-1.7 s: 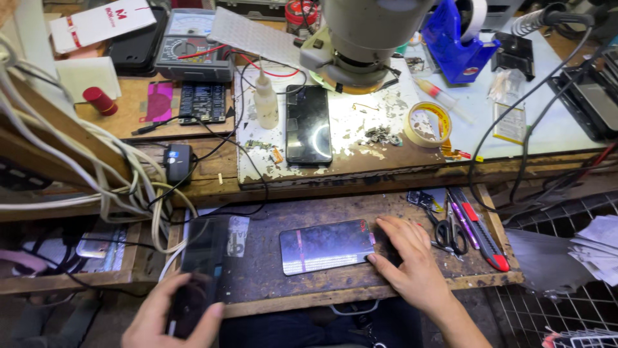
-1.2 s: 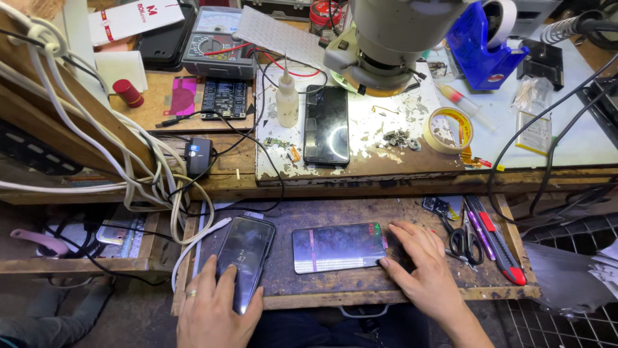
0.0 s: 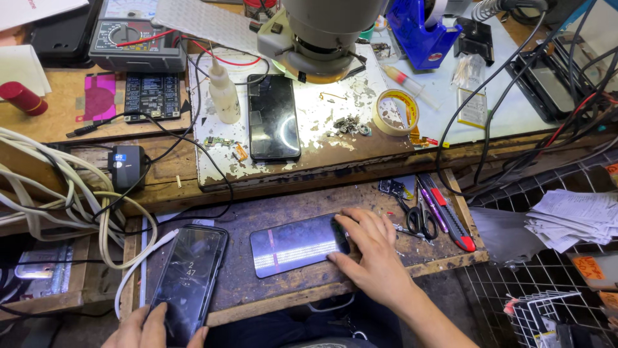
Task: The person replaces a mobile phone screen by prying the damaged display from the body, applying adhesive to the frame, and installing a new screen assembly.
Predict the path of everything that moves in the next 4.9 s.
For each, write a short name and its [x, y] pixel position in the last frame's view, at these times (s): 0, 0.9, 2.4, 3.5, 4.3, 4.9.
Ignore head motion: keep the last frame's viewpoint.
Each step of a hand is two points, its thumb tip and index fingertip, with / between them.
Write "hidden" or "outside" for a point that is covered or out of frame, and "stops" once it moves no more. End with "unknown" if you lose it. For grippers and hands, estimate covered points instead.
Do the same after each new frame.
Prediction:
black Samsung phone with red screen tab: [299, 245] [326, 236] [326, 232] [328, 222] stops
left hand: [202, 325]/[159, 302] [315, 277]/[294, 229] [342, 277]/[315, 218] [330, 268]/[308, 211] [320, 266]/[308, 213] [315, 266]/[307, 213]
right hand: [333, 257]/[340, 218] [365, 251]/[381, 217] [350, 229]/[343, 226] [340, 250]/[336, 205] [343, 233]/[339, 211] [337, 255]/[340, 204]

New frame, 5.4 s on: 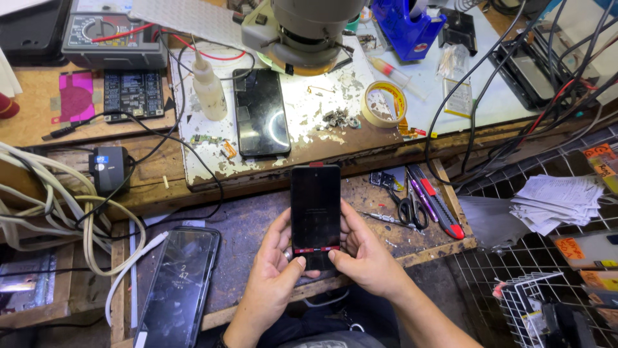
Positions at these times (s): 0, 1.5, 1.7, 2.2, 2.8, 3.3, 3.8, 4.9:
right hand: [331, 256]/[334, 197] [335, 258]/[342, 200] [332, 257]/[338, 202] stops

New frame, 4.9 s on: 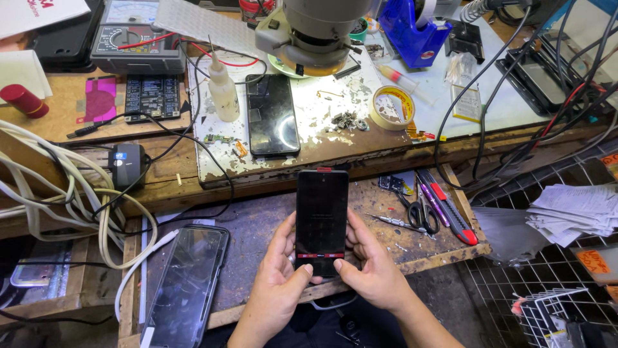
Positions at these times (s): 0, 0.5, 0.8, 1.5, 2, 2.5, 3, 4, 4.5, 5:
black Samsung phone with red screen tab: [322, 222] [319, 218] [315, 217] [310, 217] [311, 219] [313, 220] [323, 225] stops
left hand: [311, 267]/[298, 213] [311, 270]/[295, 211] [308, 266]/[291, 211] [304, 258]/[285, 211] [306, 261]/[285, 212] [308, 263]/[288, 213] [316, 272]/[299, 218] stops
right hand: [337, 265]/[345, 207] [321, 235]/[329, 205] [322, 246]/[328, 202] [321, 256]/[329, 203] [322, 252]/[328, 205] [324, 251]/[328, 207] [324, 238]/[334, 212] [329, 240]/[334, 210] [324, 233]/[336, 214] [318, 245]/[333, 211]

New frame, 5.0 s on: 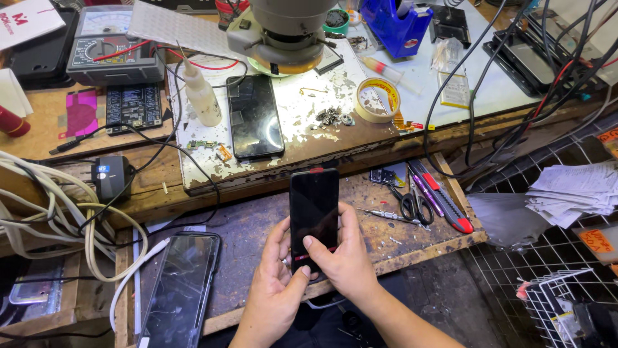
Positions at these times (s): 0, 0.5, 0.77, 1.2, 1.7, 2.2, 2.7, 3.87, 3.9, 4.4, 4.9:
black Samsung phone with red screen tab: [314, 219] [306, 217] [304, 217] stops
left hand: [306, 271]/[290, 216] [301, 265]/[283, 214] [300, 263]/[280, 212] [300, 265]/[282, 214] [299, 266]/[281, 213] stops
right hand: [308, 240]/[322, 205] [320, 247]/[319, 203] [322, 249]/[319, 201] [319, 239]/[319, 201] [315, 249]/[318, 201] [318, 249]/[317, 203] [317, 248]/[316, 204] [318, 248]/[317, 203] [318, 248]/[317, 202] [323, 254]/[319, 203] [323, 251]/[321, 203]

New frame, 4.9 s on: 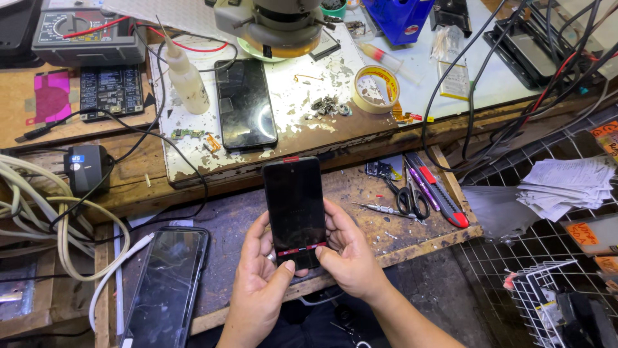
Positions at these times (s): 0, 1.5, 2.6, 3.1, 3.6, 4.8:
black Samsung phone with red screen tab: [295, 212] [296, 212] [301, 213] [301, 214] [301, 214] [86, 315]
left hand: [293, 264]/[270, 209] [293, 263]/[272, 210] [296, 267]/[275, 211] [295, 267]/[275, 211] [296, 267]/[278, 211] outside/[141, 274]
right hand: [318, 249]/[316, 199] [313, 245]/[313, 198] [296, 250]/[316, 195] [295, 250]/[315, 196] [296, 250]/[315, 197] [291, 290]/[283, 258]

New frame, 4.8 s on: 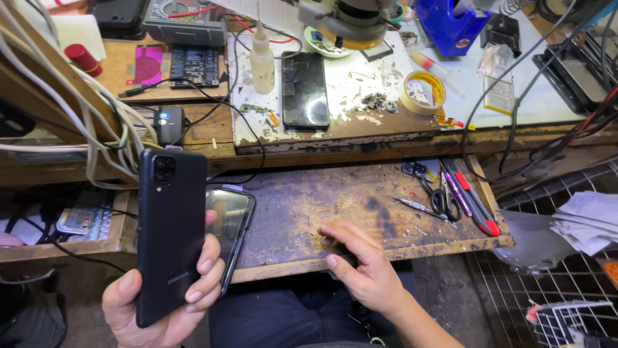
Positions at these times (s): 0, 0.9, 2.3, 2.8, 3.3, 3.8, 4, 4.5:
black Samsung phone with red screen tab: [172, 235] [143, 239] hidden hidden hidden hidden hidden hidden
left hand: [123, 279]/[210, 216] [137, 246]/[177, 233] [166, 329]/[207, 273] [204, 318]/[234, 274] [214, 319]/[241, 277] [217, 320]/[243, 278] stops
right hand: [328, 259]/[323, 231] [321, 263]/[317, 237] [317, 264]/[312, 241] stops

